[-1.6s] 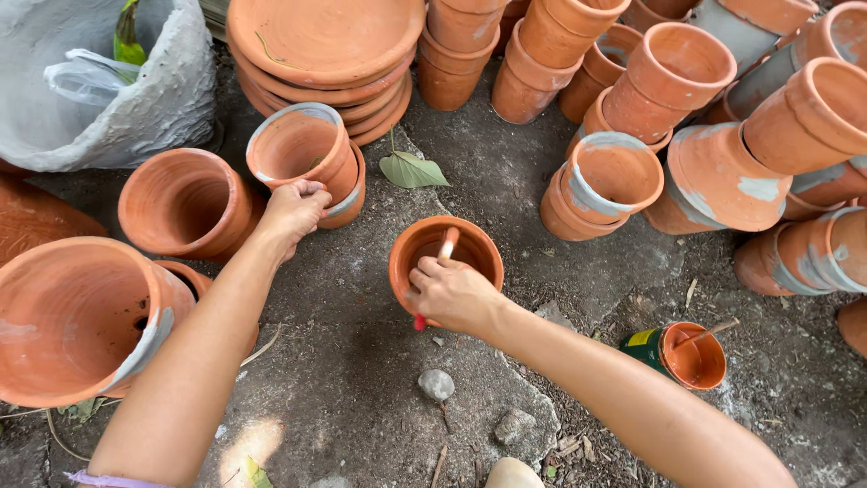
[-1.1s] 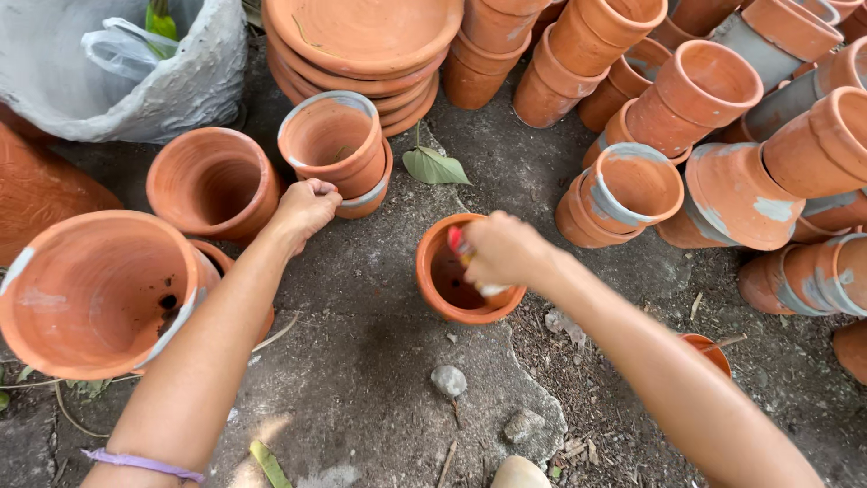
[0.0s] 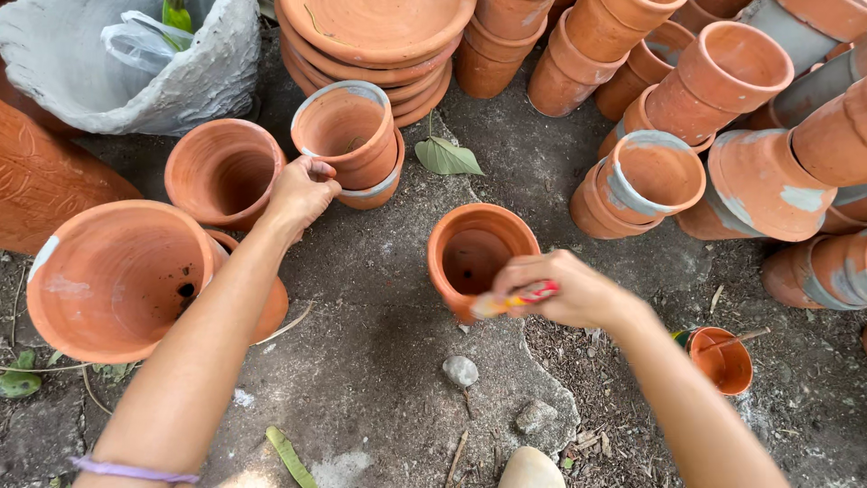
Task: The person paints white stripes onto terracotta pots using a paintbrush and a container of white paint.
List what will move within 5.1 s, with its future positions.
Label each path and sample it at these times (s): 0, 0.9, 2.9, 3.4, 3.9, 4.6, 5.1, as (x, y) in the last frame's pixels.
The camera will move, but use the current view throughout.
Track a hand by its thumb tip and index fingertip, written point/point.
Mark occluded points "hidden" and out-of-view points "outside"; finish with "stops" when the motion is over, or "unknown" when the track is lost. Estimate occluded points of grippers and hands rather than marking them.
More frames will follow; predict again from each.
paintbrush with red and yellow handle: (504, 304) (602, 282) hidden hidden (592, 306) (561, 319) (557, 355)
painted terracotta pot: (482, 260) (488, 223) (182, 458) (107, 457) (11, 441) (80, 429) (80, 429)
terracotta pot with grey rim patches: (122, 282) (122, 282) (122, 282) (122, 282) (122, 282) (155, 265) (188, 273)
left hand: (337, 188)/(332, 173) (492, 226)/(488, 218) outside/(166, 470) (56, 483)/(42, 470) outside/(21, 464) (156, 349)/(157, 318) (190, 346)/(181, 308)
right hand: (528, 297)/(502, 288) (597, 295)/(603, 288) unknown

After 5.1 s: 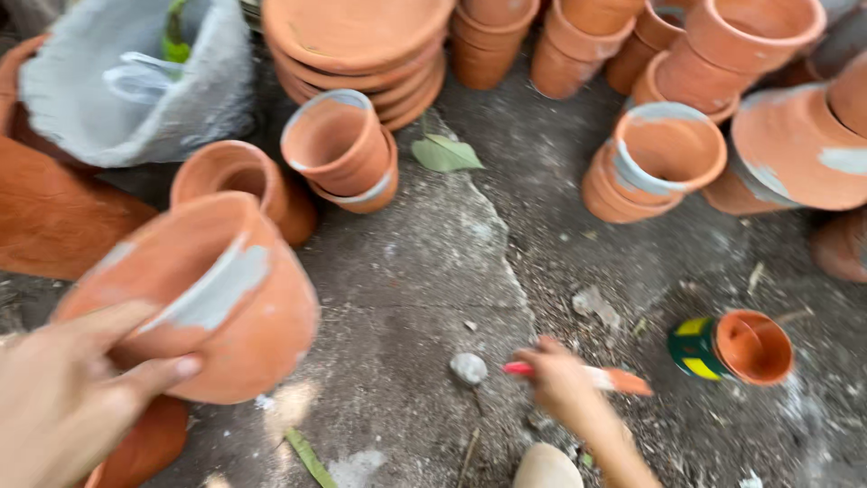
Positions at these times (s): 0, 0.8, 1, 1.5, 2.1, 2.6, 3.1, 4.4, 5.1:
paintbrush with red and yellow handle: (583, 377) (521, 366) (520, 347) (504, 359) (610, 405) (629, 442) (638, 445) (607, 469) (564, 389)
terracotta pot with grey rim patches: (196, 298) (448, 331) (448, 332) (444, 328) (501, 386) (500, 389) (506, 392) (501, 392) (497, 388)
smooth round grey stone: (467, 367) (468, 339) (484, 311) (485, 324) (562, 401) (573, 423) (581, 414) (582, 434) (518, 364)
left hand: (195, 365)/(191, 329) (449, 362)/(453, 351) (450, 361)/(456, 348) (460, 366)/(465, 354) (513, 471)/(508, 451) (464, 366)/(463, 349) (456, 361)/(470, 369) (460, 393)/(463, 374) (468, 418)/(441, 373)
right hand: (530, 377)/(521, 353) (466, 351)/(482, 313) (472, 339)/(486, 302) (484, 335)/(497, 304) (555, 420)/(545, 377) (563, 445)/(550, 402) (569, 453)/(559, 399) (572, 458)/(570, 419) (513, 378)/(517, 343)

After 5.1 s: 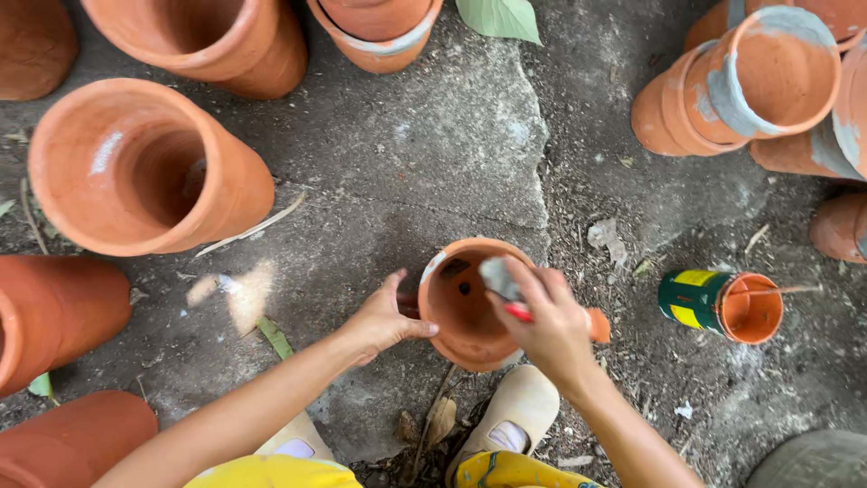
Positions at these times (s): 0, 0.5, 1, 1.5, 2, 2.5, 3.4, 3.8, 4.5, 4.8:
paintbrush with red and yellow handle: (558, 319) (522, 244) (517, 266) (537, 280) (540, 277) (587, 362) (540, 294) (526, 284) (554, 326) (510, 326)
terracotta pot with grey rim patches: (478, 304) (481, 294) (483, 292) (483, 288) (481, 292) (481, 304) (458, 235) (452, 241) (448, 238) (447, 246)
smooth round grey stone: (500, 277) (446, 224) (445, 242) (466, 240) (467, 234) (557, 332) (502, 257) (489, 247) (508, 282) (510, 284)
left hand: (436, 327)/(405, 270) (444, 315)/(411, 284) (446, 318)/(400, 276) (445, 319)/(409, 275) (447, 322)/(405, 268) (478, 286)/(473, 248) (445, 272)/(457, 262) (432, 260)/(439, 251) (406, 239)/(416, 228) (403, 249)/(414, 240)
right hand: (499, 297)/(515, 261) (433, 255)/(437, 218) (455, 270)/(446, 231) (464, 268)/(474, 230) (471, 250)/(485, 217) (544, 351)/(560, 318) (506, 268)/(533, 234) (494, 259)/(518, 226) (504, 291)/(523, 267) (492, 370)/(466, 342)

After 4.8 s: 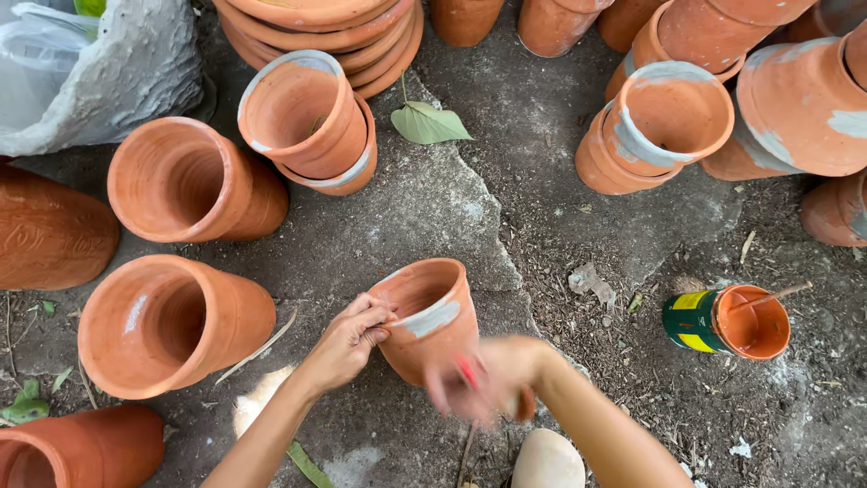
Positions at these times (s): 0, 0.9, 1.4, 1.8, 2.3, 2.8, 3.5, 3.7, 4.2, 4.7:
paintbrush with red and yellow handle: (488, 382) (596, 357) (585, 380) (534, 402) (515, 375) (564, 328) (802, 334) (796, 340) (831, 378) (669, 306)
terracotta pot with grey rim patches: (424, 320) (442, 358) (446, 376) (443, 376) (447, 374) (453, 361) (452, 337) (447, 317) (453, 253) (444, 255)
left hand: (385, 331)/(394, 321) (398, 426)/(413, 415) (482, 443)/(462, 425) (415, 403)/(389, 355) (412, 413)/(403, 358) (410, 371)/(396, 325) (430, 388)/(435, 387) (431, 335)/(433, 326) (421, 259)/(424, 247) (415, 254)/(426, 244)
right hand: (476, 429)/(453, 406) (541, 347)/(548, 343) (534, 349)/(545, 336) (485, 393)/(498, 354) (495, 390)/(499, 376) (529, 335)/(541, 297) (799, 324)/(807, 330) (806, 327)/(809, 332) outside (698, 323)/(689, 317)

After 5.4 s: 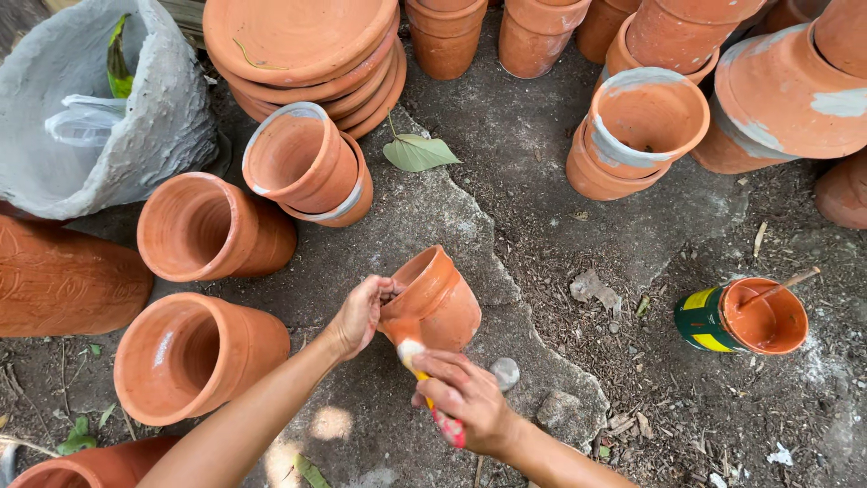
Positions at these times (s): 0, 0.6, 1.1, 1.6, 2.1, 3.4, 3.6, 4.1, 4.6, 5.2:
paintbrush with red and yellow handle: (423, 373) (460, 312) (429, 379) (445, 394) (450, 345) (428, 385) (526, 269) (504, 274) (503, 339) outside
terracotta pot with grey rim patches: (431, 301) (423, 304) (427, 298) (425, 300) (428, 301) (440, 291) (439, 289) (441, 293) (453, 278) (442, 301)
wooden stirring stick: (780, 286) (780, 286) (780, 286) (780, 286) (780, 286) (780, 286) (780, 286) (780, 286) (780, 286) (781, 321)
left hand: (383, 277)/(407, 288) (366, 271)/(393, 290) (377, 262)/(401, 281) (378, 259)/(402, 281) (387, 267)/(410, 289) (414, 254)/(434, 265) (406, 262)/(434, 272) (399, 255)/(441, 278) (414, 246)/(439, 248) (416, 266)/(434, 253)
right hand: (449, 362)/(443, 358) (469, 318)/(476, 319) (446, 386)/(434, 389) (443, 415)/(448, 405) (451, 357)/(453, 362) (437, 400)/(436, 401) (536, 271)/(543, 263) (506, 278)/(509, 270) (507, 342)/(505, 342) (815, 316)/(817, 303)

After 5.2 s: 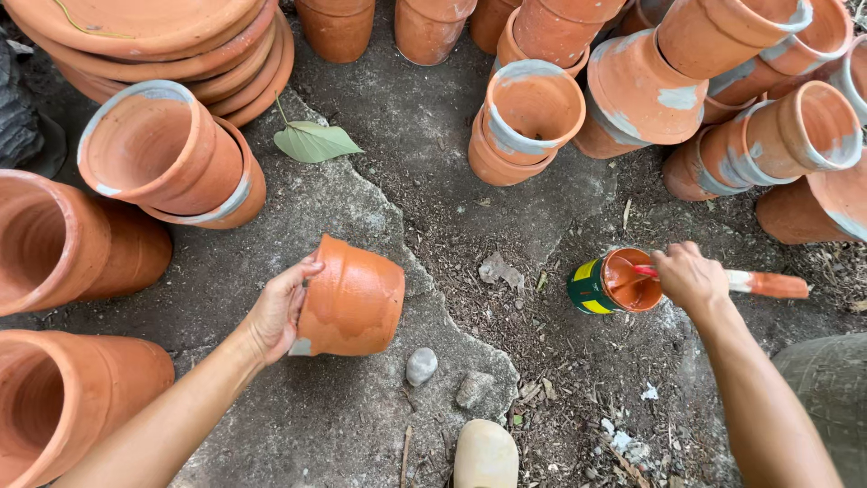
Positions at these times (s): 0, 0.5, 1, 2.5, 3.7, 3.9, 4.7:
paintbrush with red and yellow handle: (725, 279) (709, 278) (726, 282) (667, 295) (405, 362) (383, 416) (411, 248)
terracotta pot with grey rim patches: (348, 298) (342, 317) (346, 339) (350, 316) (339, 309) stops
left hand: (315, 264)/(335, 248) (323, 276)/(335, 265) (335, 292)/(350, 300) (338, 286)/(353, 280) (321, 270)/(350, 282) (318, 273)/(346, 279) (297, 274)/(316, 274)
right hand: (659, 271)/(659, 260) (642, 273)/(653, 277) (652, 270)/(666, 259) (662, 294)/(664, 286) (404, 349)/(401, 339) (377, 401)/(376, 393) (383, 265)/(400, 255)

